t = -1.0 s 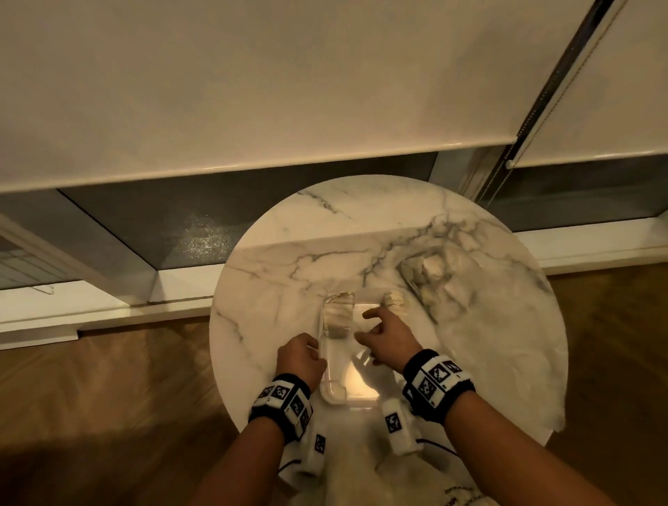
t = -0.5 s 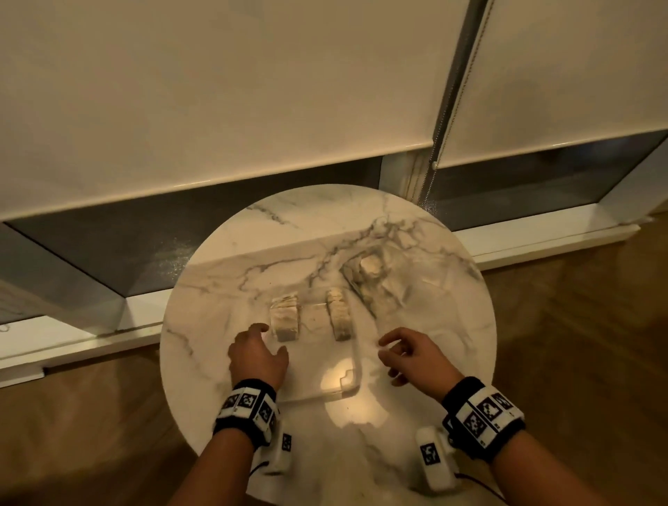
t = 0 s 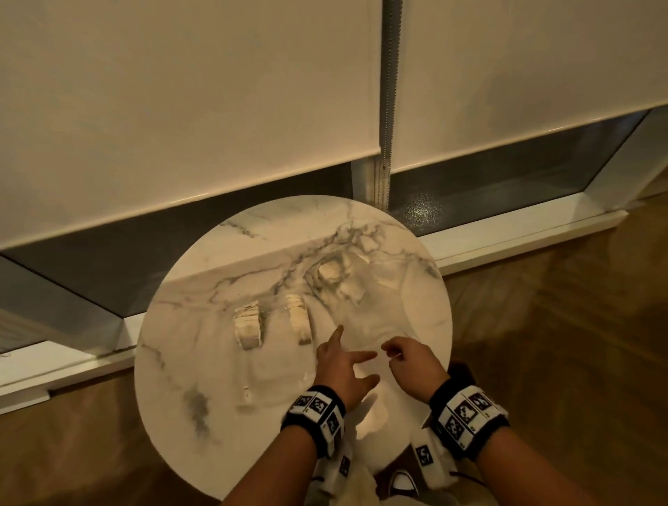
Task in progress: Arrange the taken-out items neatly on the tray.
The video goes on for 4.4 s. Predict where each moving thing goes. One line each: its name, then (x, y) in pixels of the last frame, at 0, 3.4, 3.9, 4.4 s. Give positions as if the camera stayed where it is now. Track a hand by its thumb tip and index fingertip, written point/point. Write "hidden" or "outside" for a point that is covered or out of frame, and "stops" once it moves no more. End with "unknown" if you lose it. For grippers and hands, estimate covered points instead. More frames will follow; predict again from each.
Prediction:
translucent plastic bag: (371, 313) (344, 274) (352, 286) (355, 290)
left hand: (381, 377)/(376, 352) (331, 329)/(338, 284) (343, 350)/(344, 307) (351, 319)/(343, 311)

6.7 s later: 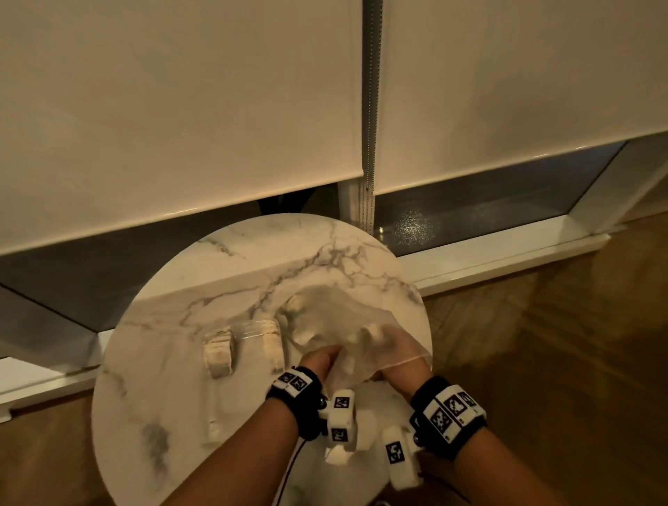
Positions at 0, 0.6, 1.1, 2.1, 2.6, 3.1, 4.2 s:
translucent plastic bag: (350, 332) (344, 312) (330, 324) stops
bunch of white tea bags: (371, 339) (372, 347) (347, 326) (187, 394) (179, 405) (184, 405) hidden
left hand: (350, 348)/(352, 360) (314, 292)/(314, 301) (320, 340)/(326, 344) (138, 395)/(167, 398) (133, 411)/(154, 406) (148, 418)/(141, 417) (142, 393)/(144, 386)
right hand: (369, 344)/(374, 334) (368, 353)/(366, 338) (339, 337)/(332, 313) (152, 408)/(160, 404) (146, 403)/(161, 385) (158, 402)/(161, 391) (153, 386)/(157, 376)

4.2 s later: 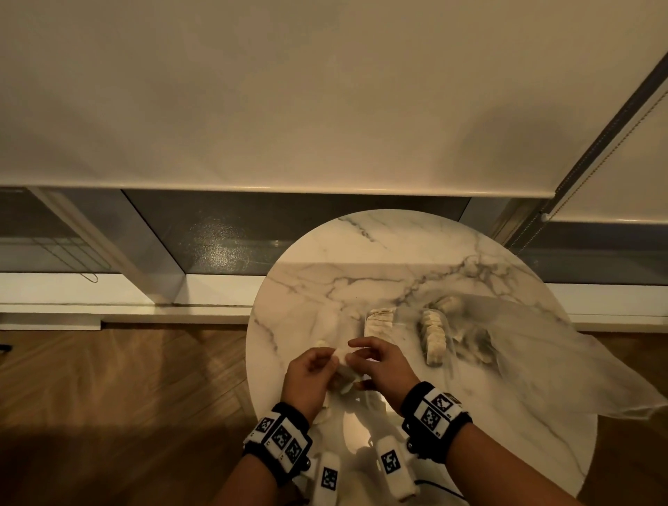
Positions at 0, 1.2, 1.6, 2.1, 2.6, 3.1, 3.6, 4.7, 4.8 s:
white tea bag: (342, 363) (405, 359) (405, 382) (410, 373) (431, 365) stops
left hand: (334, 359)/(336, 353) (365, 356)/(367, 354) (409, 372)/(409, 360) (409, 369)/(408, 364) (441, 363)/(440, 364) (433, 355)/(431, 353) (444, 373)/(424, 356) (435, 370)/(418, 351) (430, 364)/(415, 349)
right hand: (349, 357)/(348, 347) (420, 349)/(420, 352) (415, 369)/(414, 373) (451, 365)/(455, 345) (450, 387)/(448, 370) stops

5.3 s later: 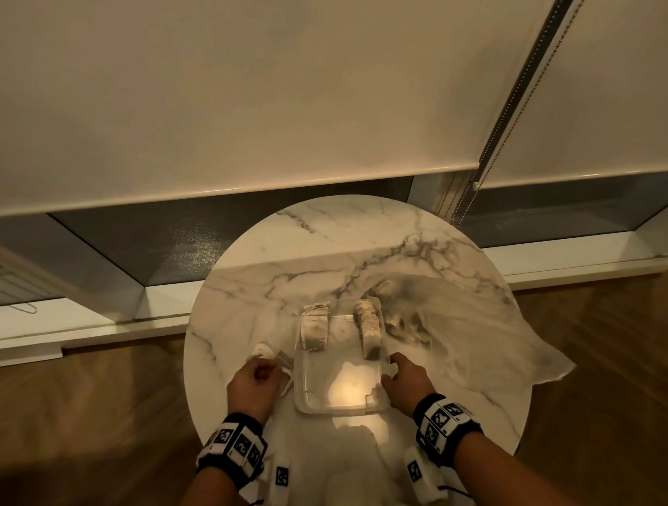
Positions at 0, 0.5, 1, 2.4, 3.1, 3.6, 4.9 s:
white tea bag: hidden hidden (254, 361) (353, 355) (371, 341) (368, 351) (367, 369)
left hand: (279, 371)/(278, 370) (261, 386)/(259, 373) (248, 365)/(247, 365) (351, 349)/(351, 347) (361, 351)/(360, 345) (349, 358)/(347, 344) (368, 364)/(370, 358)
right hand: (382, 377)/(386, 362) (380, 396)/(386, 381) (378, 393)/(388, 378) (383, 365)/(388, 346) (389, 343)/(387, 345) (378, 347)/(378, 349) (374, 350)/(374, 353)

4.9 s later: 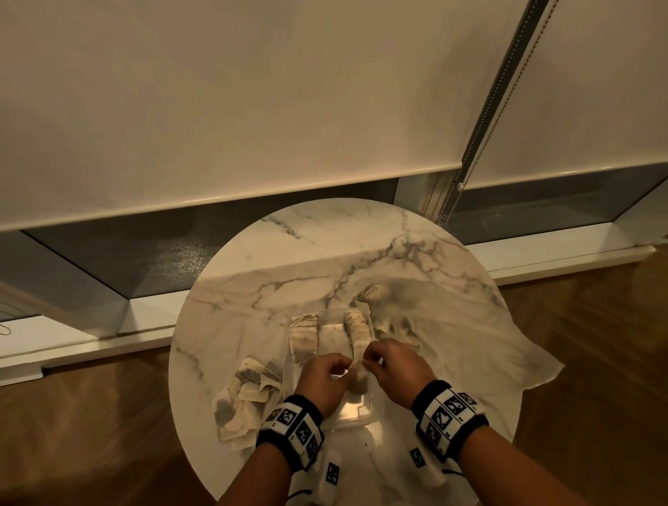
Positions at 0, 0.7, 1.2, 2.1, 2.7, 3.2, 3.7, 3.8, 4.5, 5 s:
white tea bag: (358, 378) (362, 361) (361, 362) (362, 365) stops
left hand: (359, 373)/(361, 367) (358, 356)/(361, 357) (353, 350)/(339, 335) (359, 345)/(346, 322) (375, 351)/(358, 327) (371, 357)/(343, 327) (296, 367)/(294, 361) (278, 379)/(277, 374) (267, 397)/(268, 375) (255, 373)/(255, 372)
right hand: (365, 359)/(364, 361) (380, 377)/(384, 372) (378, 383)/(380, 376) (378, 383)/(379, 374) (379, 381)/(380, 370) (378, 381)/(381, 374) (380, 396)/(385, 389) (377, 395)/(384, 388) stops

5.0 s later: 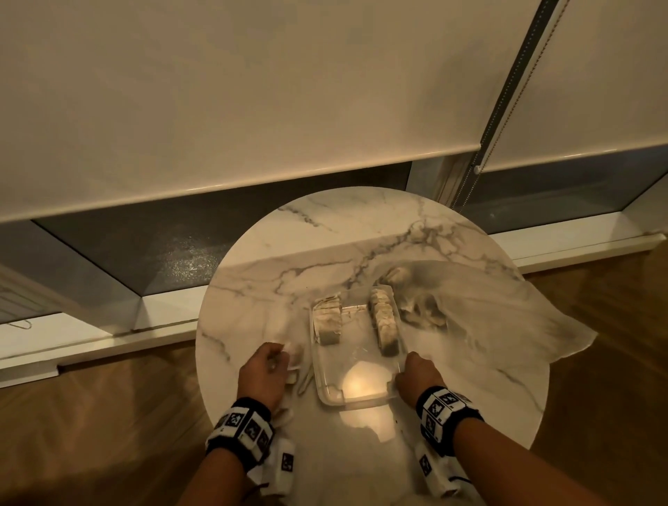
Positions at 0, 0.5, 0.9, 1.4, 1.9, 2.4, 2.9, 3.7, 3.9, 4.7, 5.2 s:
white tea bag: (292, 354) (303, 345) (342, 362) (332, 347) stops
left hand: (285, 352)/(285, 351) (294, 339)/(298, 339) (339, 359)/(342, 352) (308, 368)/(308, 353) (309, 370)/(312, 358) (311, 369)/(313, 358) (311, 369)/(313, 357) (309, 366)/(307, 361) (280, 382)/(277, 377) (280, 393)/(282, 389) (285, 394)/(287, 387)
right hand: (401, 371)/(407, 366) (400, 366)/(417, 357) (342, 362)/(337, 343) (342, 344)/(341, 343) (332, 332)/(333, 332) (334, 350)/(344, 335) (337, 333)/(345, 312) (337, 336)/(342, 314) (333, 359)/(332, 349) (337, 408)/(335, 402) (336, 407)/(333, 400)

